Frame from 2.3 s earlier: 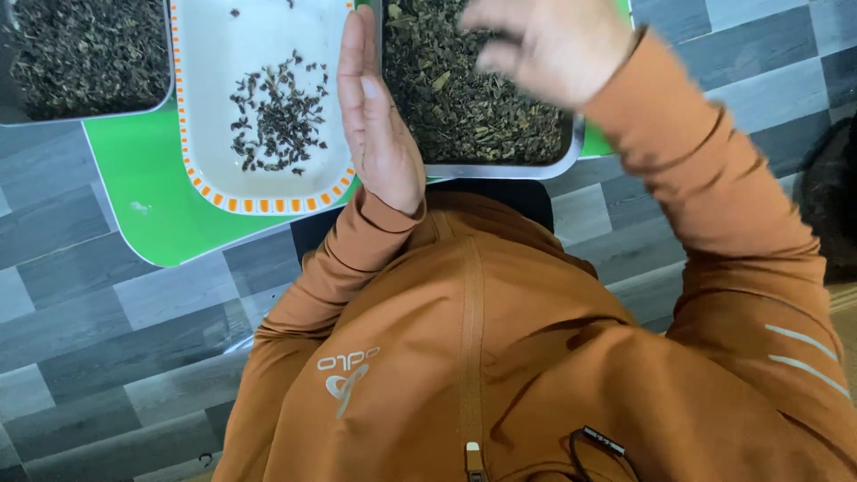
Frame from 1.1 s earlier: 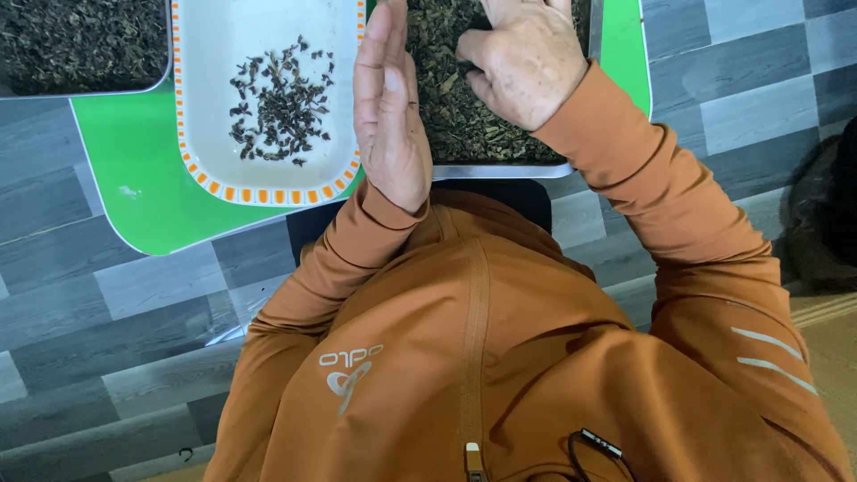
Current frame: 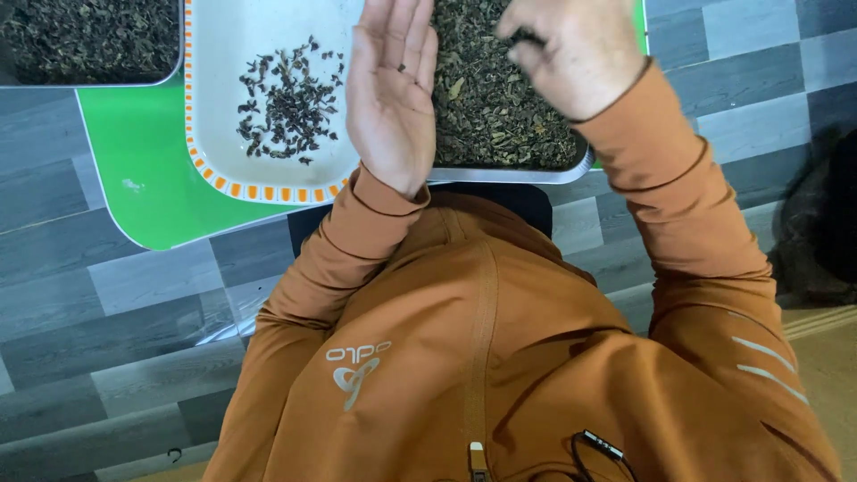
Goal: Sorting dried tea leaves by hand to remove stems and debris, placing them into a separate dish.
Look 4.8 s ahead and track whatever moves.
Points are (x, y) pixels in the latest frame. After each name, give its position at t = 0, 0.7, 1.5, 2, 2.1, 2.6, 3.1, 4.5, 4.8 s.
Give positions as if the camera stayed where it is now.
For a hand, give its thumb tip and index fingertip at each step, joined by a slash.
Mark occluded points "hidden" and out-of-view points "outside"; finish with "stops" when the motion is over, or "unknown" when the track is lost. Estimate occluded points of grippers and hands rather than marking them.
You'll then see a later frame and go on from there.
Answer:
left hand: (358, 43)/outside (389, 35)/outside (389, 31)/(485, 15) (393, 33)/(488, 14) (394, 32)/(492, 7) (396, 33)/(493, 15) (400, 30)/(496, 9) (413, 36)/(478, 36) (404, 36)/(459, 28)
right hand: (514, 43)/(505, 36) (490, 72)/(483, 53) (468, 104)/(461, 97) (472, 79)/(466, 82) (482, 66)/(473, 64) (469, 115)/(460, 110) (476, 122)/(468, 120) (390, 22)/(390, 39) unknown

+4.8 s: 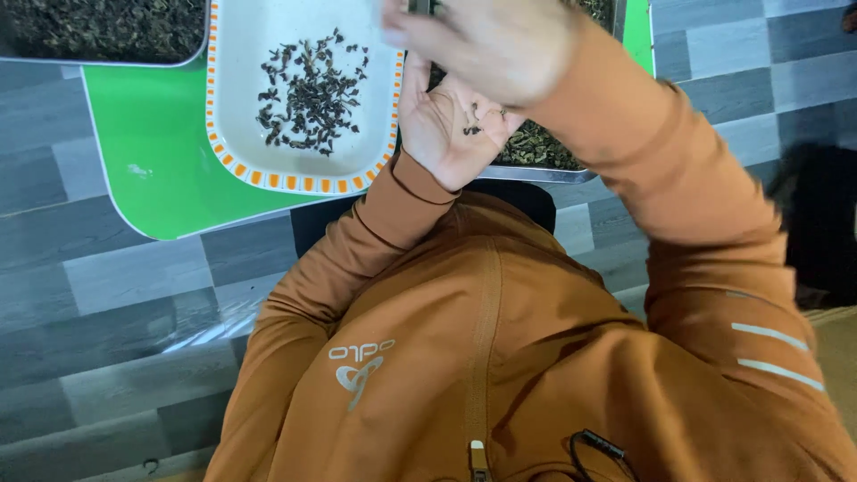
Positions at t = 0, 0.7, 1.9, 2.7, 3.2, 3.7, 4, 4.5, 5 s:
small pinch of tea leaf bits and stems: (471, 127) (478, 125) hidden hidden (488, 90) (491, 62) hidden hidden hidden
left hand: (426, 41)/(484, 36) (425, 29)/(515, 14) (427, 19)/(510, 11) (437, 10)/(497, 42) (421, 8)/outside outside outside (518, 40)/(550, 22) (480, 35)/(492, 41)

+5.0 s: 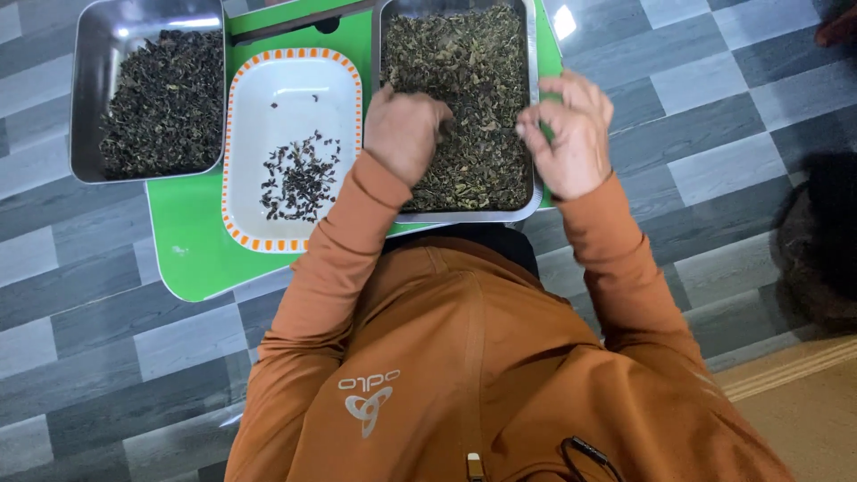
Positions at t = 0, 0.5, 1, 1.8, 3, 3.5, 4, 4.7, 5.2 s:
left hand: (433, 128)/(443, 130) (447, 172)/(461, 143) (453, 175)/(461, 149) (454, 178)/(462, 154) (442, 150)/(433, 101) (437, 147)/(428, 98) (425, 150)/(424, 99) (440, 214)/(445, 202) (446, 213)/(448, 204)
right hand: (519, 125)/(521, 128) (502, 103)/(484, 82) (500, 82)/(501, 88) (503, 79)/(488, 77) (520, 92)/(509, 83) (495, 93)/(497, 92) (522, 108)/(511, 106) (481, 94)/(463, 79) (436, 126)/(430, 115)

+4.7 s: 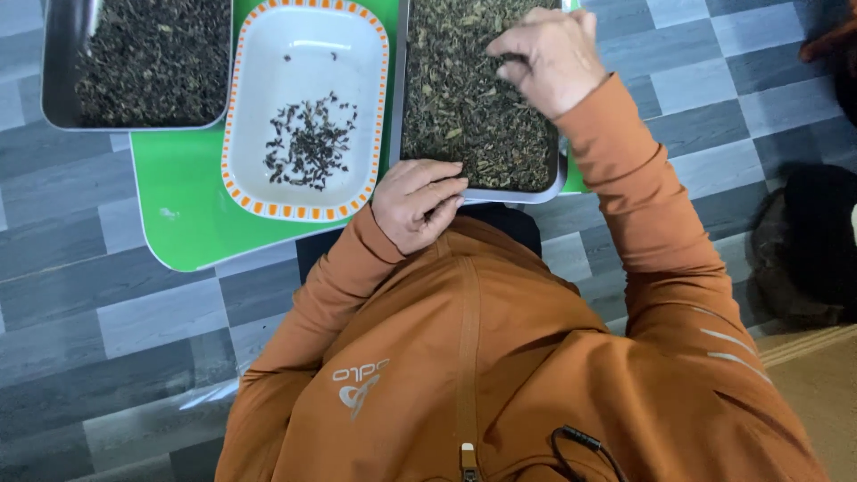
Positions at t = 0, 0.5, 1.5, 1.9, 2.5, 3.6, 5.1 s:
left hand: (456, 197)/(464, 185) (461, 197)/(464, 187) (464, 197)/(465, 189) (464, 197)/(465, 188) (464, 198)/(467, 191) (397, 90)/(466, 79) (460, 119)/(463, 118)
right hand: (505, 73)/(488, 55) (452, 103)/(448, 90) (477, 104)/(474, 99) (480, 105)/(475, 92) (440, 86)/(436, 84) (471, 116)/(463, 112) (333, 61)/(346, 48)

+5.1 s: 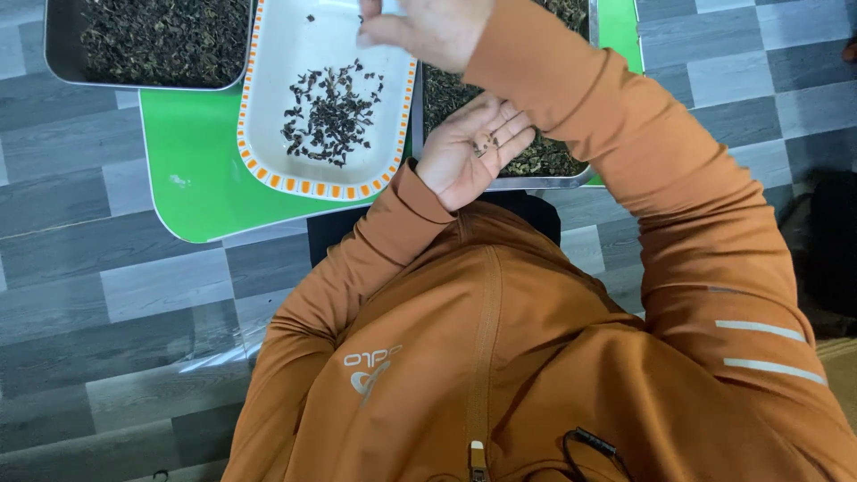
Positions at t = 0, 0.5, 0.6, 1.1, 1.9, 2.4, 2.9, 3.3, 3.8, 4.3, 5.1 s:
small pinch of tea leaf bits and stems: (485, 145) (486, 144) (476, 140) (442, 136) (445, 139) (449, 140) (454, 144) (455, 145) (449, 142) (439, 142) (431, 137)
dark dried tea leaf piece: hidden hidden hidden hidden hidden hidden (476, 108) (480, 108) (468, 98) (452, 100) (437, 91)
left hand: (491, 108)/(494, 108) (499, 110)/(514, 83) (481, 103)/(498, 82) (420, 93)/(436, 61) (419, 96)/(439, 56) (424, 91)/(452, 59) (420, 80)/(481, 69) (411, 79)/(475, 62) (391, 84)/(451, 55) (385, 92)/(432, 53) (388, 96)/(412, 44)
right hand: (363, 36)/(377, 23) (454, 28)/(451, 0) (472, 56)/(468, 29) (531, 30)/(539, 29) (497, 50)/(494, 46) (520, 50)/(517, 47) (504, 74)/(493, 77) (507, 100)/(488, 93) (505, 168)/(498, 143) (540, 61)/(538, 43) (482, 160)/(470, 113)

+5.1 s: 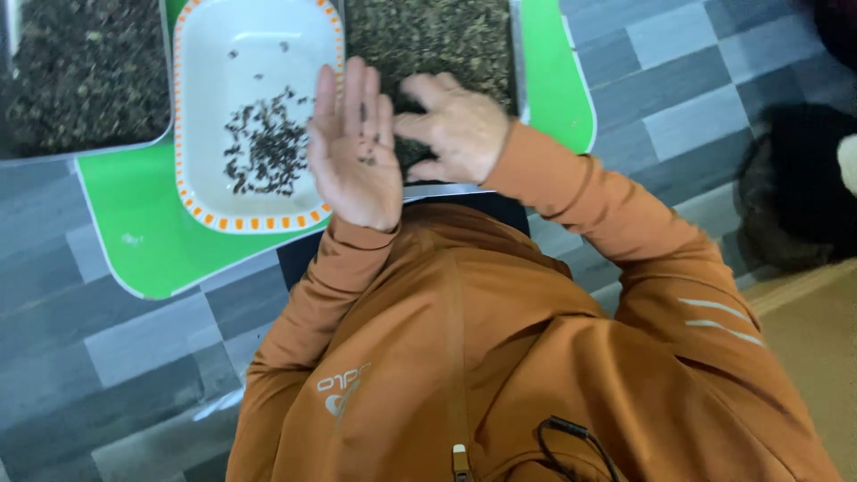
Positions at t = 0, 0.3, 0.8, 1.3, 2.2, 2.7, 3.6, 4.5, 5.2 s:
handful of dried tea leaves: hidden hidden hidden (431, 109) (412, 127) (406, 128) (415, 127) stops
left hand: (312, 128)/(330, 72) (312, 125)/(333, 70) (321, 123)/(340, 71) (328, 115)/(345, 68) (362, 76)/(413, 74) (363, 81)/(420, 60) (370, 87)/(418, 60) (369, 85)/(432, 52) (373, 79)/(428, 48)
right hand: (425, 170)/(402, 126) (429, 116)/(424, 111) (430, 159)/(399, 100) (449, 119)/(434, 120) (416, 94)/(402, 94) (437, 155)/(417, 141) (438, 102)/(432, 95) (459, 106)/(455, 100) (456, 114)/(436, 105)

